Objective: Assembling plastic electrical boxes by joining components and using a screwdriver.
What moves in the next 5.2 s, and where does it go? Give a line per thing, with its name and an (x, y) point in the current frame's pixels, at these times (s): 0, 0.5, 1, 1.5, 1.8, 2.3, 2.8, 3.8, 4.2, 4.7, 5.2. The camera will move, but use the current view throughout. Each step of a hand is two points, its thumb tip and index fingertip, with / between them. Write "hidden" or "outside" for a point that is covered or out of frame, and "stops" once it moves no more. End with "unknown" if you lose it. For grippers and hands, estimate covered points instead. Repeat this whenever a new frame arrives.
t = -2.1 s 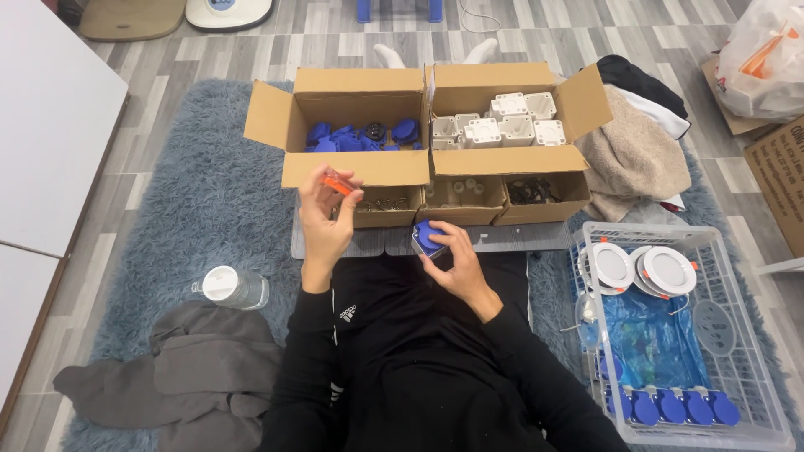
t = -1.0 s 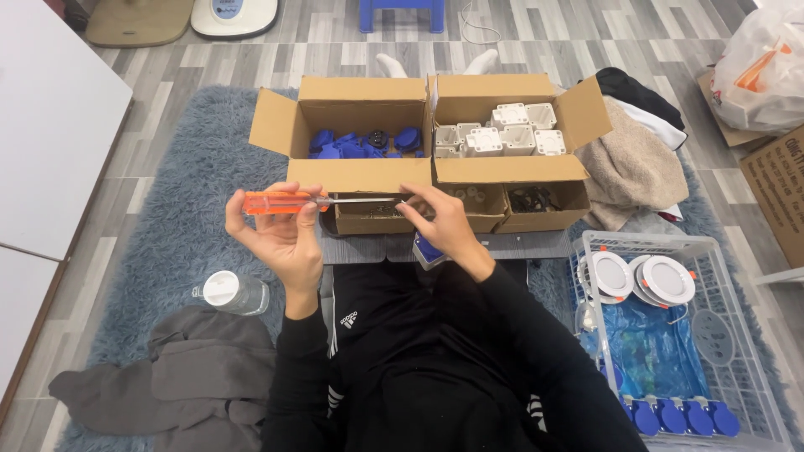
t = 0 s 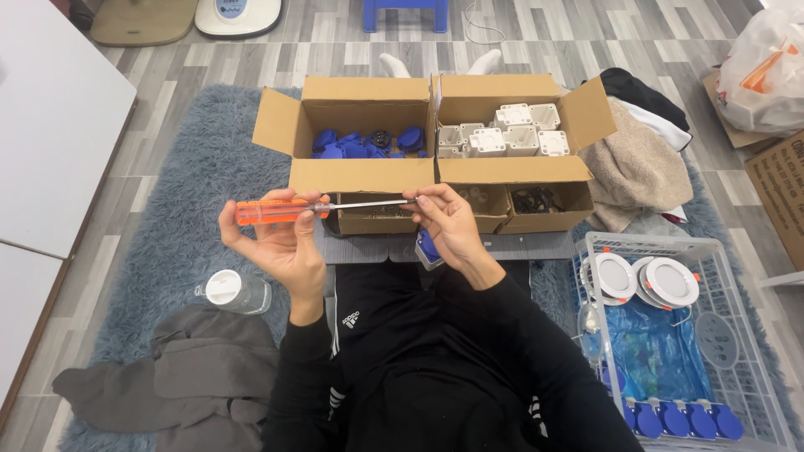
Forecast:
orange-handled screwdriver: (309, 208) (311, 209) (331, 211) (322, 210) (330, 215) (354, 217) (385, 211) (420, 222) (421, 225) (424, 224) (430, 225)
small metal screw: (412, 201) (420, 202) (440, 210) (428, 215) (415, 230) (413, 247) (422, 250) hidden hidden hidden hidden
left hand: (308, 204)/(228, 198) (308, 205)/(226, 203) (326, 204)/(240, 203) (318, 201)/(230, 192) (337, 210)/(256, 187) (368, 217)/(309, 178) (401, 216)/(361, 174) (432, 228)/(422, 196) (434, 228)/(427, 194) (436, 227)/(433, 192) (437, 226)/(443, 195)
right hand: (422, 198)/(420, 190) (429, 205)/(429, 196) (444, 210)/(446, 210) (445, 227)/(456, 192) (428, 262)/(429, 239) (421, 262)/(427, 235) stops

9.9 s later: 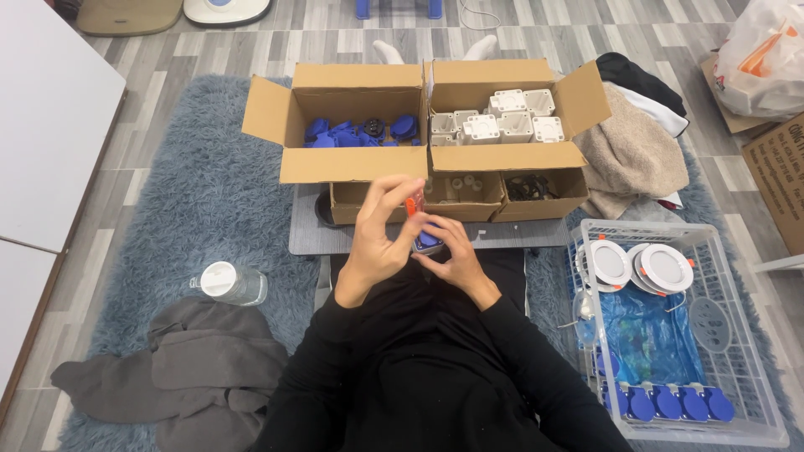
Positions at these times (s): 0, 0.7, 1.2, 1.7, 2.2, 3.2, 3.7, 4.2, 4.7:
orange-handled screwdriver: (413, 206) (416, 206) (413, 207) (415, 205) (417, 208) (417, 208) (413, 210) (412, 211) (402, 262)
left hand: (422, 212)/(425, 178) (430, 217)/(423, 179) (431, 214)/(421, 175) (429, 214)/(421, 177) (424, 212)/(421, 176) (424, 213)/(422, 179) (417, 212)/(419, 177) (424, 220)/(415, 176) (415, 275)/(410, 237)

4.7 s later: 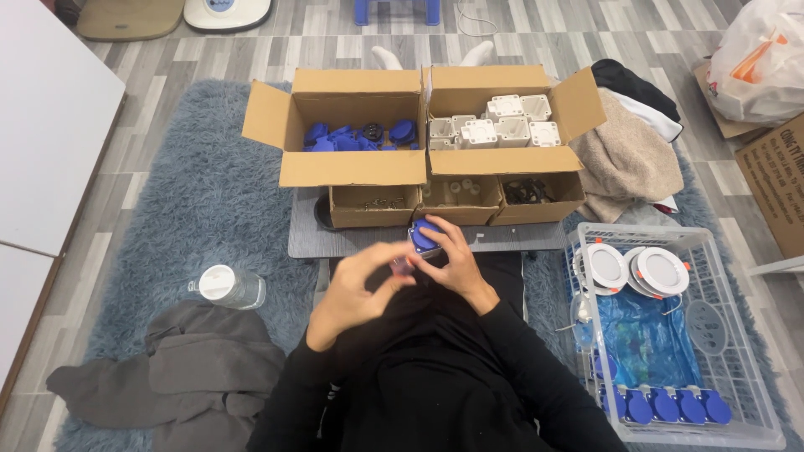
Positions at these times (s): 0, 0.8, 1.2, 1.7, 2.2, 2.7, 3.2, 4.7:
orange-handled screwdriver: (402, 266) (417, 299) hidden hidden hidden hidden hidden hidden
white electrical box with blue cap: (427, 237) (423, 238) (429, 247) (426, 263) (418, 270) (420, 280) (425, 278) (426, 275)
left hand: (415, 279)/(410, 241) (419, 305)/(430, 296) (422, 300)/(424, 286) (404, 276)/(408, 251) (411, 281)/(411, 250) (405, 277)/(416, 254) (429, 311)/(421, 264) (415, 286)/(414, 251)
right hand: (413, 257)/(419, 229) (409, 256)/(426, 219) (423, 263)/(442, 222) (422, 285)/(436, 231) (419, 296)/(431, 254) (423, 302)/(430, 266) (437, 283)/(436, 255) (434, 287)/(435, 253)

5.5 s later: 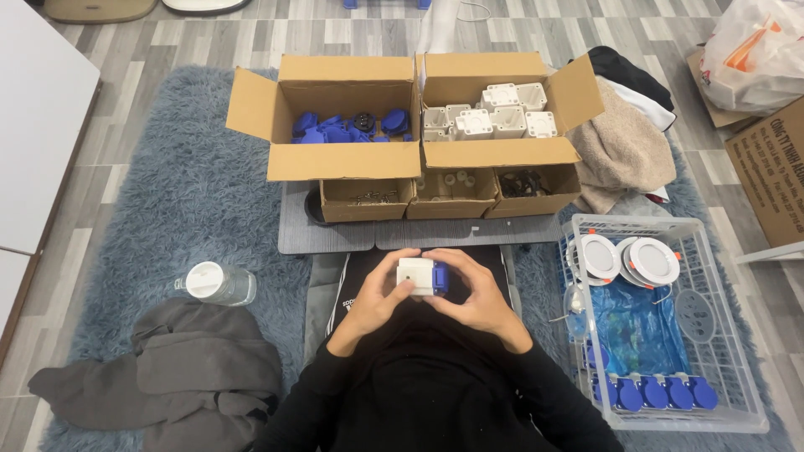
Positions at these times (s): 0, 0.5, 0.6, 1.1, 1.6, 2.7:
white electrical box with blue cap: (421, 277) (429, 271) (427, 274) (426, 275) (439, 277) (632, 337)
left hand: (412, 282)/(417, 249) (432, 307)/(419, 250) (428, 296)/(419, 247) (418, 283)/(417, 247) (439, 301)/(433, 264) (445, 294)/(449, 276)
right hand: (423, 302)/(428, 254) (432, 283)/(434, 244) (429, 289)/(432, 247) (426, 298)/(430, 252) (458, 277)/(446, 246) (626, 340)/(634, 318)

